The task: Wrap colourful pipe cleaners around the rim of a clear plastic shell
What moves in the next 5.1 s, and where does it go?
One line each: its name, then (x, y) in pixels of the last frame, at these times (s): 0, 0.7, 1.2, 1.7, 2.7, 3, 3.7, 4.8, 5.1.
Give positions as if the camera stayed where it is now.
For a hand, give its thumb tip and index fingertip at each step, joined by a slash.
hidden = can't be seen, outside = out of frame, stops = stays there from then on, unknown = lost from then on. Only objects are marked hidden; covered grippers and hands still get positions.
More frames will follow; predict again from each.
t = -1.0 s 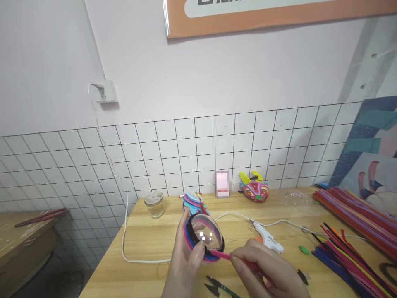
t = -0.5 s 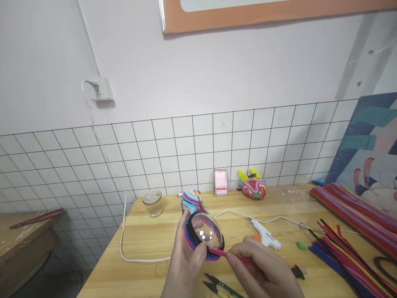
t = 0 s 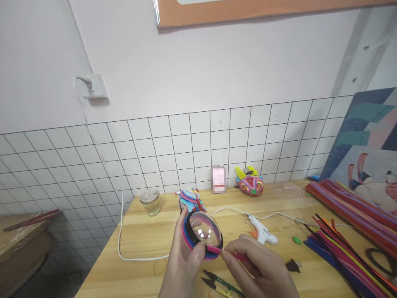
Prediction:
clear plastic shell with striped rim: (203, 234) (203, 236) (202, 237) (198, 239) (201, 240) (203, 243) (208, 249) stops
pink pipe cleaner: (217, 251) (217, 253) (215, 257) (212, 259) (213, 257) (214, 258) (213, 254) stops
left hand: (200, 236)/(188, 208) (205, 239)/(188, 210) (201, 237)/(185, 212) (197, 242)/(182, 210) (195, 242)/(186, 210) (196, 243)/(193, 211) (198, 230)/(192, 214) (205, 240)/(190, 216) (197, 231)/(189, 216)
right hand: (225, 251)/(225, 265) (225, 252)/(225, 263) (224, 257)/(219, 264) (224, 258)/(223, 268) (219, 250)/(224, 261) (216, 254)/(229, 258) (217, 253)/(210, 230) (214, 253)/(215, 217) (215, 251)/(216, 214)

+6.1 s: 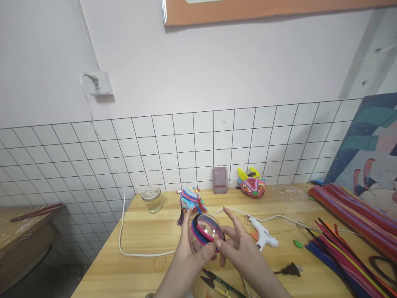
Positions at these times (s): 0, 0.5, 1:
clear plastic shell with striped rim: (207, 236) (204, 235) (189, 227)
pink pipe cleaner: (208, 240) (202, 240) (208, 250)
left hand: (211, 238)/(191, 210) (208, 229)/(192, 207) (190, 223)/(175, 204)
right hand: (213, 237)/(223, 209) (211, 236)/(220, 211) (220, 237)/(217, 217)

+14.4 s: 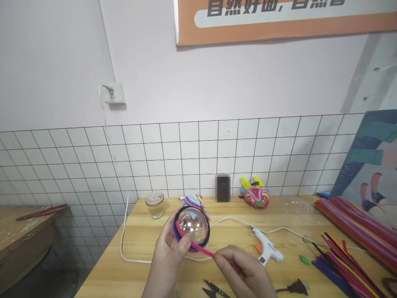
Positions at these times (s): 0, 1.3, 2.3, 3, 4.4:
clear plastic shell with striped rim: (192, 228) (202, 239) (204, 243) (207, 244) (205, 247)
pink pipe cleaner: (205, 252) (211, 255) (213, 258) (211, 253) (209, 254)
left hand: (190, 231)/(185, 212) (197, 237)/(200, 219) (199, 238)/(207, 225) (197, 230)/(204, 219) (199, 249)/(204, 223)
right hand: (217, 256)/(215, 271) (221, 254)/(222, 266) (222, 254)/(224, 265) (221, 250)/(223, 248) (216, 249)/(219, 247)

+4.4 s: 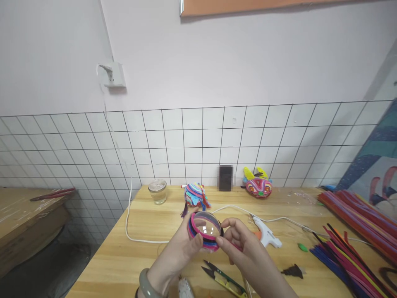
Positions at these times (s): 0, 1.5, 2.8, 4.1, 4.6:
clear plastic shell with striped rim: (205, 231) (203, 227) (211, 237) (226, 217) (213, 225)
pink pipe cleaner: (210, 238) (212, 238) (219, 258) (242, 224) (219, 240)
left hand: (200, 232)/(206, 209) (206, 227)/(205, 213) (213, 250)/(214, 214) (195, 219)/(200, 222) (211, 232)/(197, 197)
right hand: (216, 233)/(219, 232) (217, 238)/(215, 241) (214, 261)/(221, 209) (240, 224)/(233, 198) (211, 241)/(227, 203)

